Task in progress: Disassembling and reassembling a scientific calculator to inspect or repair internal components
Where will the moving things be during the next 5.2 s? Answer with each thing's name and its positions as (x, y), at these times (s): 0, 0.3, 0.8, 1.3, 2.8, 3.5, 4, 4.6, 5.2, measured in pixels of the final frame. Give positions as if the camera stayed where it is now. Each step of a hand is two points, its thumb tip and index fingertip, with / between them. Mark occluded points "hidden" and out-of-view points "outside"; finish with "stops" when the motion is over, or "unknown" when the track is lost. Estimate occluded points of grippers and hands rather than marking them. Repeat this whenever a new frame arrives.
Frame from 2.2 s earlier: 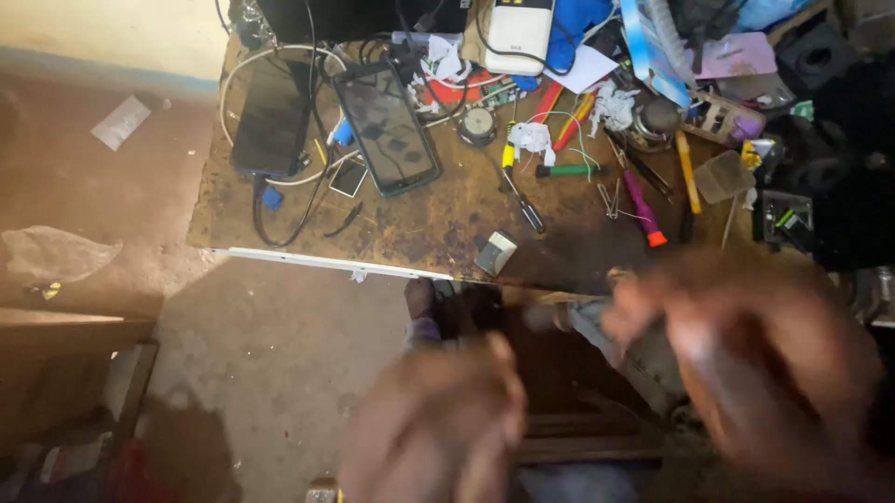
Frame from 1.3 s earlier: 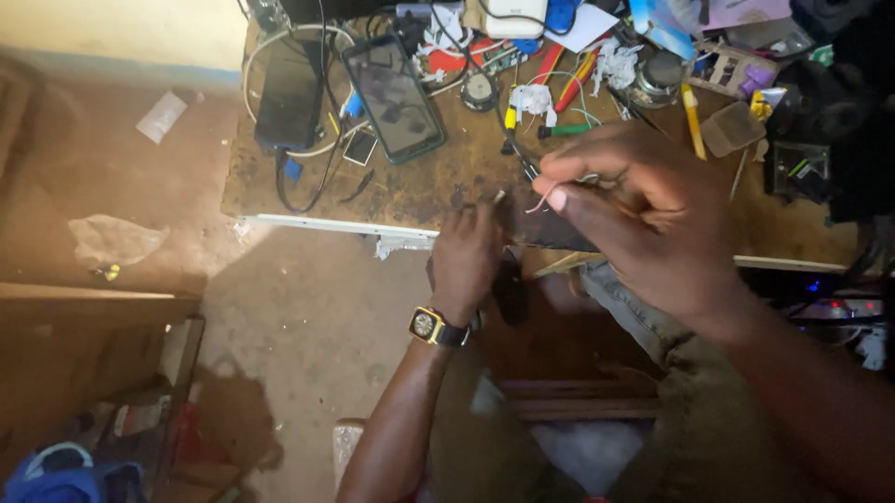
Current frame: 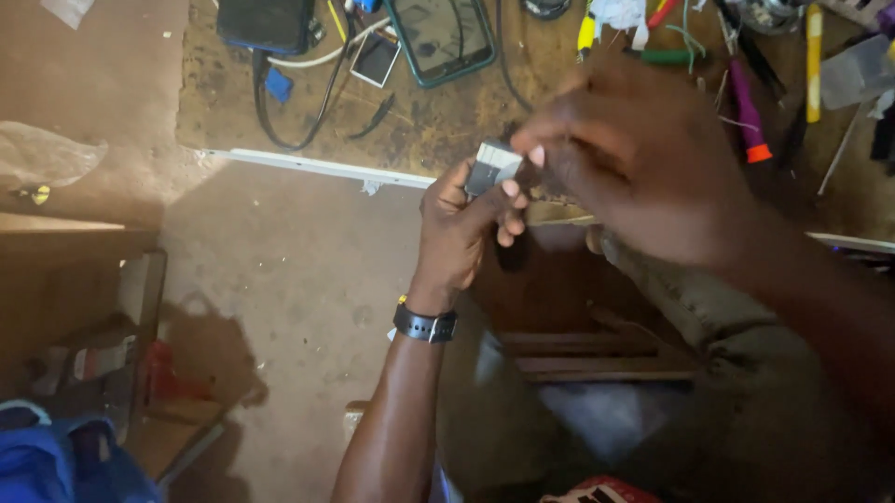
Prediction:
small grey phone battery: (492, 169) (488, 162) (441, 186) (452, 212) (447, 208) (424, 200) (426, 200) (417, 197) (445, 222)
black cable with stripped thin wire ends: (531, 151) (520, 148) (520, 155) (513, 172) (509, 161) (505, 166) (502, 170) (504, 160) (508, 164)
left hand: (513, 184)/(512, 173) (488, 169)/(513, 160) (478, 165)/(485, 162) (489, 175)/(494, 177) (474, 171)/(476, 172) (468, 181)/(484, 162) (467, 182)/(488, 161) (461, 163)/(463, 155) (480, 177)/(478, 173)
right hand: (550, 138)/(525, 142) (529, 146)/(513, 142) (528, 162)/(517, 142) (515, 181)/(500, 174) (508, 170)/(512, 152) (512, 164)/(509, 172) (511, 169)/(507, 185) (510, 163)/(507, 177) (514, 160)/(509, 177)

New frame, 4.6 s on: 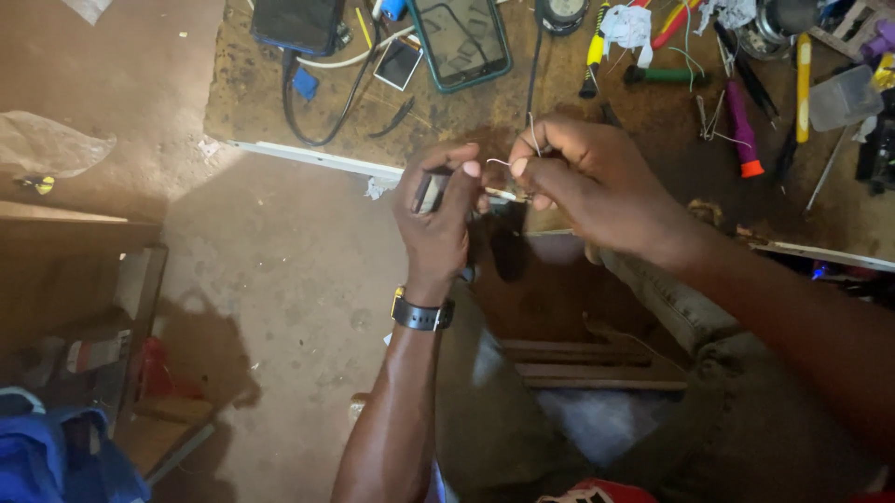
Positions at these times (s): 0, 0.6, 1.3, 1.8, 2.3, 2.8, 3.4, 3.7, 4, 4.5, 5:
small grey phone battery: (432, 193) (457, 217) (443, 192) (445, 195) (438, 190) (439, 189) (441, 190) (437, 187) (438, 188) (446, 188) (478, 183)
black cable with stripped thin wire ends: (515, 162) (518, 165) (518, 172) (513, 180) (509, 189) (512, 178) (509, 187) (514, 173) (513, 177) (517, 171) (508, 187)
left hand: (475, 162)/(476, 156) (492, 177)/(490, 173) (473, 178)/(502, 163) (478, 185)/(495, 171) (475, 179)/(489, 173) (477, 177)/(491, 159) (479, 176)/(492, 170) (477, 174)/(492, 150) (481, 180)/(487, 158) (491, 173)/(485, 152) (471, 187)/(483, 165)
right hand: (520, 164)/(517, 178) (525, 162)/(519, 178) (526, 171)/(527, 189) (520, 180)/(505, 189) (514, 190)/(505, 199) (523, 181)/(511, 183) (514, 191)/(503, 196) (523, 171)/(509, 170) (522, 176)/(509, 171) (532, 171)/(519, 172) (521, 187)/(520, 184)

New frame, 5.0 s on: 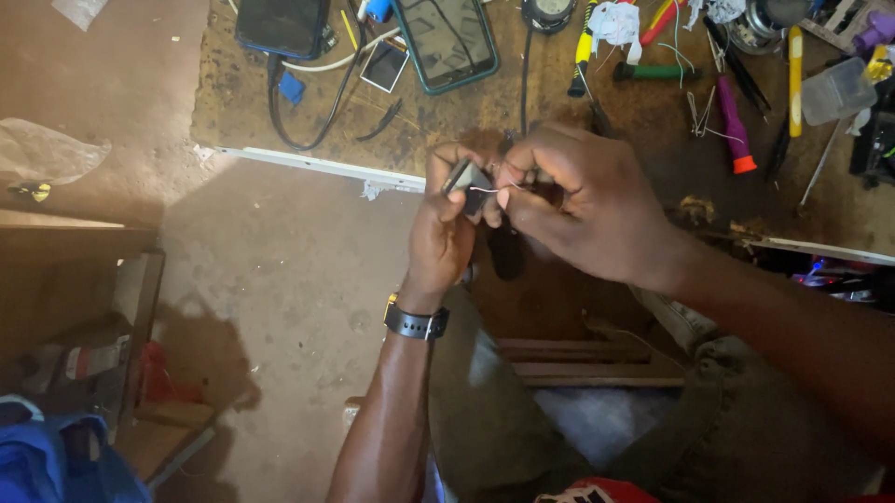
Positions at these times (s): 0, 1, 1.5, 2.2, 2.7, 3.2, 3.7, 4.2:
small grey phone battery: (468, 186) (496, 169) (500, 162) (497, 160) (503, 159) (488, 160) (496, 155) (484, 153)
black cable with stripped thin wire ends: (498, 190) (511, 163) (511, 167) (511, 181) (512, 181) (501, 182) (506, 168) (501, 172)
left hand: (461, 190)/(473, 167) (488, 180)/(515, 144) (487, 180)/(513, 138) (491, 184)/(504, 133) (492, 191)/(501, 132) (485, 184)/(486, 128) (483, 177)/(494, 129) (487, 178)/(490, 121)
right hand: (511, 190)/(509, 187) (519, 164)/(519, 156) (526, 166)/(524, 166) (525, 180)/(523, 180) (527, 179)/(527, 186) (500, 186)/(507, 182) (508, 170)/(510, 178) (508, 177)/(503, 164)

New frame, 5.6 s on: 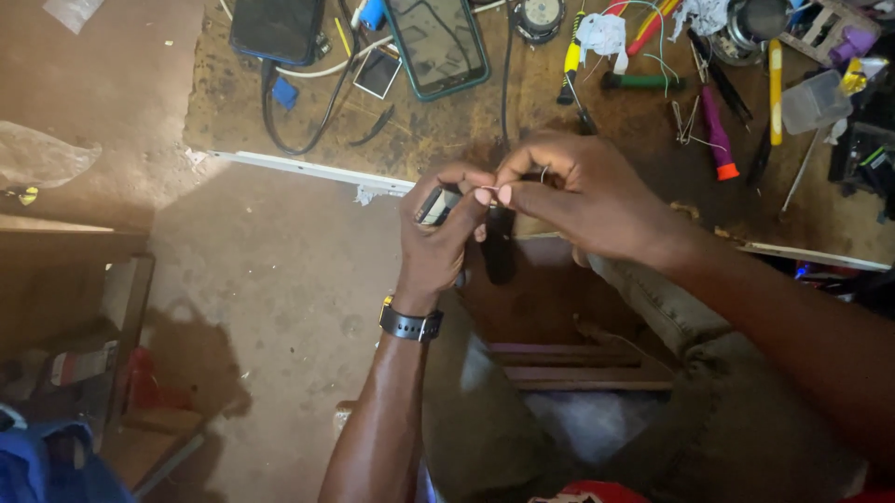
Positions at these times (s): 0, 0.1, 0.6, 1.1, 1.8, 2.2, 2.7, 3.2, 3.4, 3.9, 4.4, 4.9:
small grey phone battery: (439, 205) (438, 207) (438, 202) (458, 187) (479, 174) (490, 163) (496, 159) (497, 160) (496, 160) (496, 162) (495, 165) (490, 170)
black cable with stripped thin wire ends: (499, 187) (501, 184) (501, 183) (512, 169) (508, 168) (509, 179) (507, 177) (508, 179) (509, 179) (509, 181) (509, 183) (505, 189)
left hand: (487, 187)/(485, 173) (487, 190)/(485, 172) (484, 181)/(482, 178) (479, 200)/(476, 173) (488, 179)/(488, 144) (490, 183)/(492, 135) (490, 182)/(491, 129) (497, 185)/(490, 133) (482, 183)/(490, 132) (485, 187)/(487, 135) (484, 188)/(490, 137) (482, 188)/(484, 142)
right hand: (503, 191)/(503, 192) (502, 184)/(502, 185) (506, 181)/(505, 176) (524, 164)/(514, 161) (513, 166)/(506, 160) (514, 174)/(514, 172) (510, 176)/(517, 168) (512, 177)/(519, 173) (514, 176)/(517, 172) (520, 180)/(520, 181) (519, 182)/(518, 184) (511, 191)/(517, 184)

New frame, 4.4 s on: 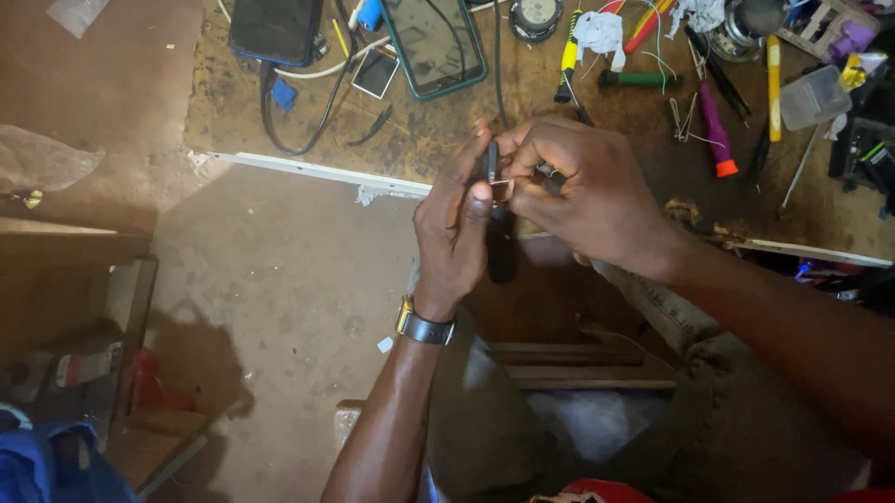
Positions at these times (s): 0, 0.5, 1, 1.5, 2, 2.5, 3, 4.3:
small grey phone battery: (492, 162) (487, 167) (466, 163) (465, 159) (464, 161) (475, 159) (460, 156) (481, 166)
black cable with stripped thin wire ends: (506, 180) (503, 187) (492, 184) (497, 176) (497, 177) (501, 172) (492, 166) (505, 181)
left hand: (481, 186)/(487, 134) (480, 186)/(481, 140) (461, 179)/(463, 140) (462, 172)/(472, 155) (461, 175)/(461, 132) (472, 174)/(469, 138) (450, 172)/(455, 131) (470, 177)/(477, 136)
right hand: (516, 179)/(515, 181) (508, 188)/(514, 182) (499, 192)/(498, 177) (507, 185)/(502, 168) (511, 186)/(507, 170) (521, 173)/(521, 162) (510, 182)/(505, 158) (521, 190)/(511, 161)

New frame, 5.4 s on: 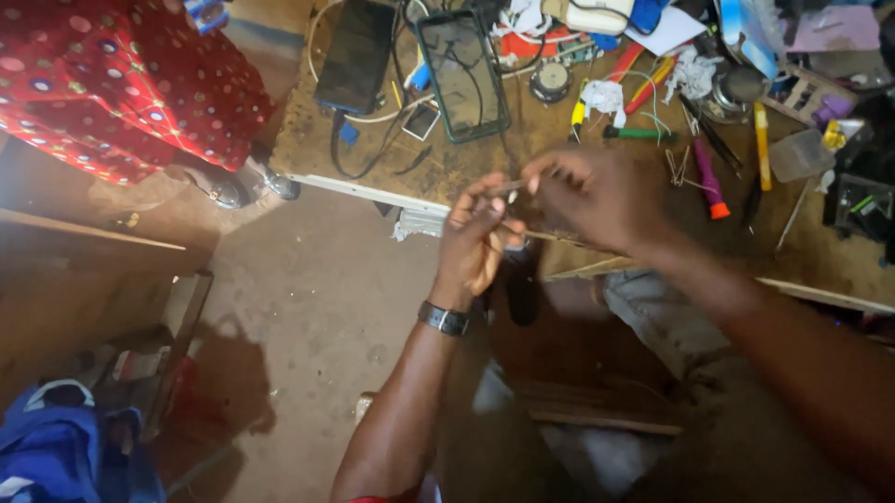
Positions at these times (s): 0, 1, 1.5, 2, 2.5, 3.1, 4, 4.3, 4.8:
small grey phone battery: (498, 196) (478, 172) stops
blue and white coin cell blister pack: hidden hidden (333, 41) (398, 91) (491, 204) (504, 230) (498, 190) (494, 194) (481, 183)
left hand: (501, 204)/(499, 179) (449, 189)/(455, 172) (442, 181)/(448, 163) (416, 170)/(431, 157) (472, 192)/(477, 182) (475, 212)/(484, 208) (496, 200)/(488, 184) (502, 208)/(493, 198) (477, 195)/(475, 187)
right hand: (549, 178)/(533, 179) (466, 162)/(458, 122) (326, 31)/(342, 30) (390, 91)/(404, 74) (495, 198)/(486, 192) (499, 214)/(493, 212) (507, 192)/(498, 184) (506, 187)/(494, 183) (506, 183)/(497, 163)

